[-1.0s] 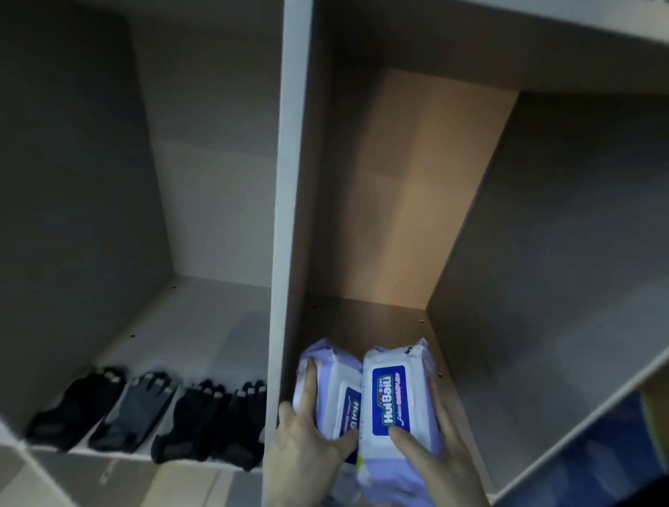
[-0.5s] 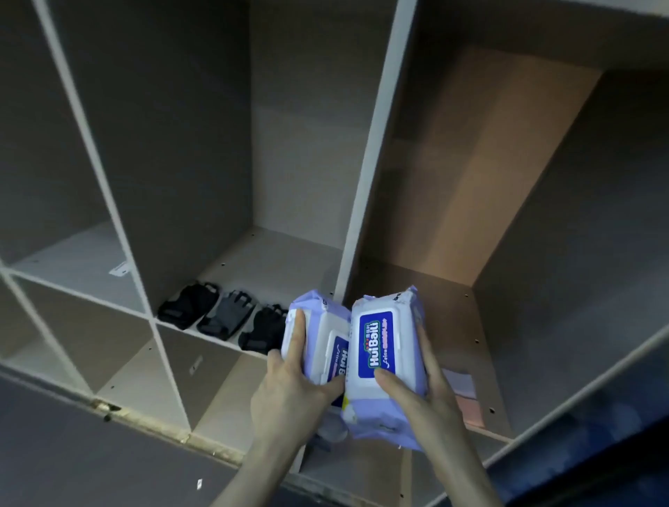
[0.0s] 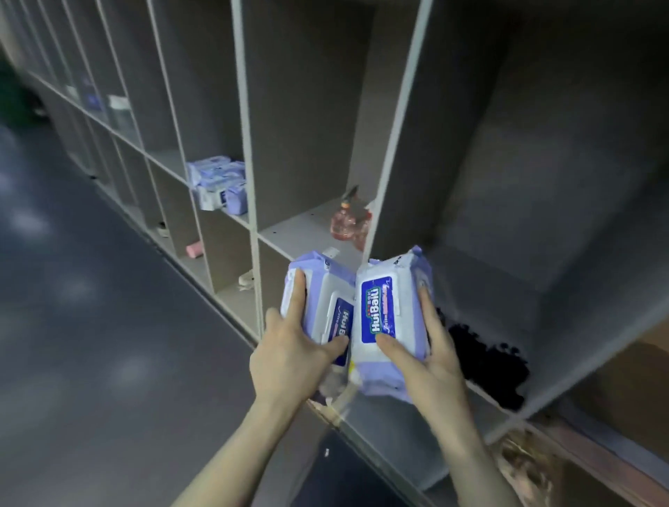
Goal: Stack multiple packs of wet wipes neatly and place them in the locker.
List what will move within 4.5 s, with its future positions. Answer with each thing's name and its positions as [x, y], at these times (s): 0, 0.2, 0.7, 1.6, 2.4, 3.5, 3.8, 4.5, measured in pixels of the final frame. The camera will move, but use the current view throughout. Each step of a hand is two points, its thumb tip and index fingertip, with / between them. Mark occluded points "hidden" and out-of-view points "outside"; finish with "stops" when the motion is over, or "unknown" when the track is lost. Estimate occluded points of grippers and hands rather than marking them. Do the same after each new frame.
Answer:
purple wet wipes pack: [322, 308] [198, 265] [129, 199] [180, 132] [201, 137] [194, 133] stops
purple wet wipes pack: [390, 319] [248, 267] [155, 187] [196, 135] [212, 146] stops
purple wet wipes pack: [218, 193] [218, 193] [218, 193] [218, 193] [218, 193] [224, 178] [225, 177] [219, 170]
left hand: [346, 332]/[298, 267] [220, 285]/[167, 228] [141, 207]/[100, 168] [183, 135]/[176, 107] [212, 143]/[225, 138] [198, 136]/[225, 141] stops
right hand: [373, 338]/[415, 282] [236, 284]/[277, 230] [145, 196]/[179, 161] [195, 136]/[213, 124] [199, 143]/[220, 139] [206, 189]/[231, 171] [214, 185]/[238, 172] [209, 178]/[230, 170]

